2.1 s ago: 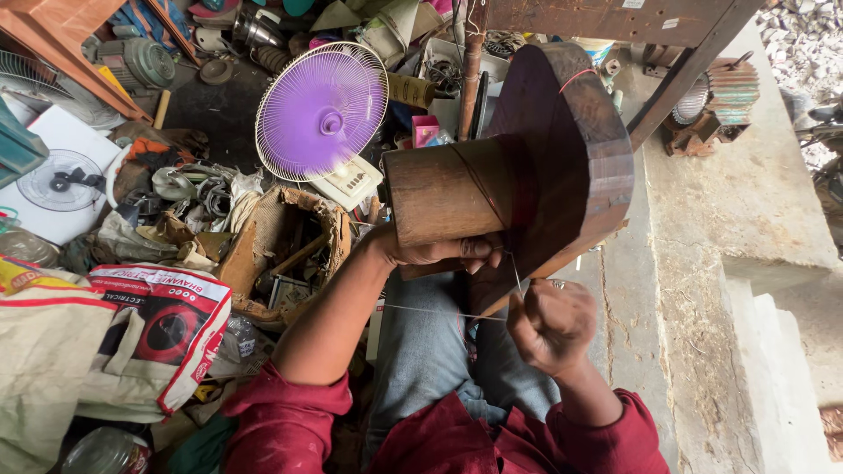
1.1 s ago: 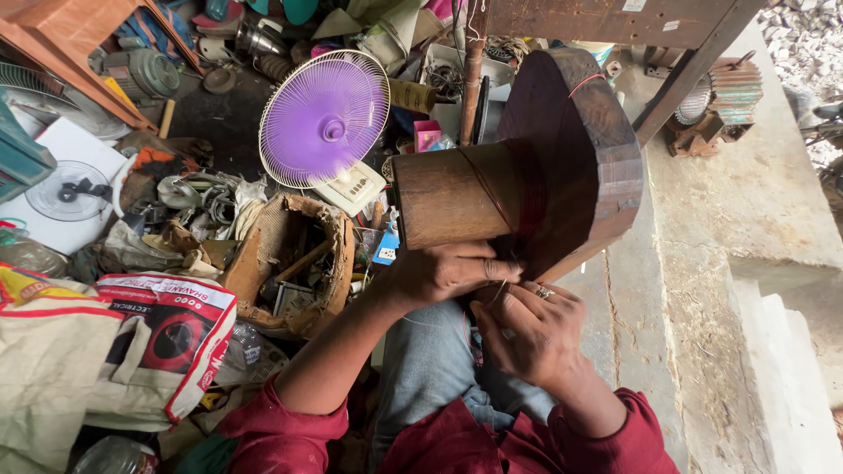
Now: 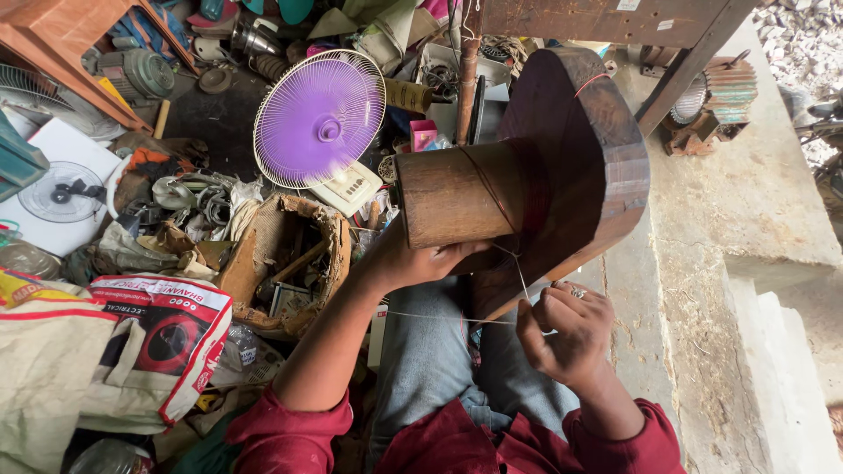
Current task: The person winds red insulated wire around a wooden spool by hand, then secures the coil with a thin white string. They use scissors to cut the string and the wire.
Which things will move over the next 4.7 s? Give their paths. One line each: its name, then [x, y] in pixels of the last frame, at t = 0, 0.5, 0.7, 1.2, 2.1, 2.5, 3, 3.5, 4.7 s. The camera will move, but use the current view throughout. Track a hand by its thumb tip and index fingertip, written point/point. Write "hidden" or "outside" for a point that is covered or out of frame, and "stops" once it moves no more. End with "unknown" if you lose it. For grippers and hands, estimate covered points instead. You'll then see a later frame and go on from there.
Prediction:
thin white string: [477, 320] [486, 334] [487, 332] [496, 337] [474, 347] [487, 340] [482, 336] [476, 353] [493, 352]
left hand: [479, 249]/[477, 231] [481, 253]/[493, 264] [487, 256]/[496, 271] [491, 271]/[507, 269] [497, 274]/[522, 267] [492, 274]/[513, 264] [484, 266]/[491, 259] [493, 245]/[499, 231] [599, 429]/[618, 366]
right hand: [526, 301]/[552, 329] [510, 338]/[512, 330] [509, 344]/[508, 336] [528, 338]/[532, 338] [491, 343]/[488, 340] [505, 344]/[508, 345] [513, 340]/[515, 339] [503, 348]/[501, 345] [646, 381]/[672, 342]

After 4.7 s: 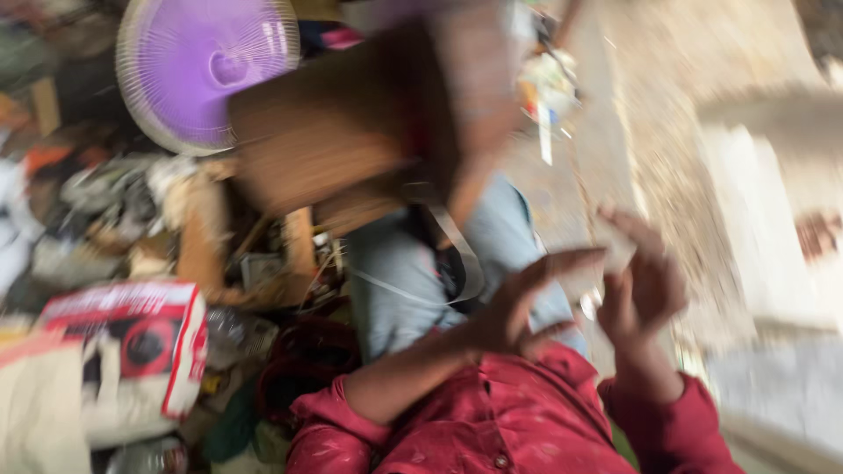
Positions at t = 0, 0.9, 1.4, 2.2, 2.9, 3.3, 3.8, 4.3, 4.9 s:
thin white string: [454, 300] [454, 300] [454, 300] [460, 294] [439, 292] [447, 287] [445, 286] [450, 279] [443, 286]
large metal scissors: hidden [538, 288] [533, 260] [606, 239] [533, 249] [547, 252] [526, 235] stops
left hand: [578, 324]/[589, 260] [547, 233]/[563, 239] [595, 298]/[599, 280] [439, 201]/[419, 177] [421, 197]/[414, 202] [435, 195]/[430, 193] [447, 203]/[454, 197] [445, 201]/[449, 184] [446, 198]/[450, 192]
right hand: [615, 271]/[639, 224] [519, 279]/[540, 288] [516, 281]/[548, 271] [611, 304]/[587, 238] [572, 315]/[540, 276] [583, 320]/[560, 281] [546, 278]/[524, 259] [525, 288]/[520, 255] [550, 294]/[525, 256]

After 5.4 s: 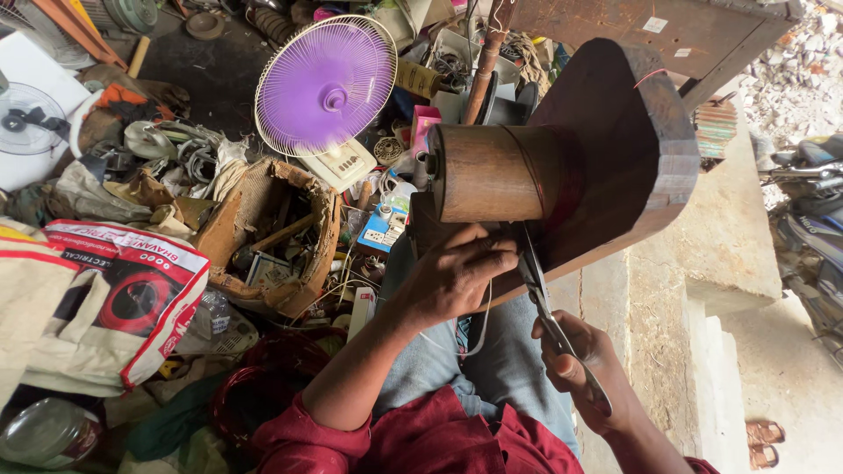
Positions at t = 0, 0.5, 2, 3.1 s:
thin white string: [477, 348] [482, 351] [408, 319] [404, 316]
left hand: [496, 268]/[514, 260] [490, 259]/[509, 254] [508, 270]/[504, 264] [493, 263]/[492, 259]
right hand: [569, 367]/[537, 338] [570, 375]/[537, 344] [552, 370]/[538, 342] [567, 355]/[545, 343]

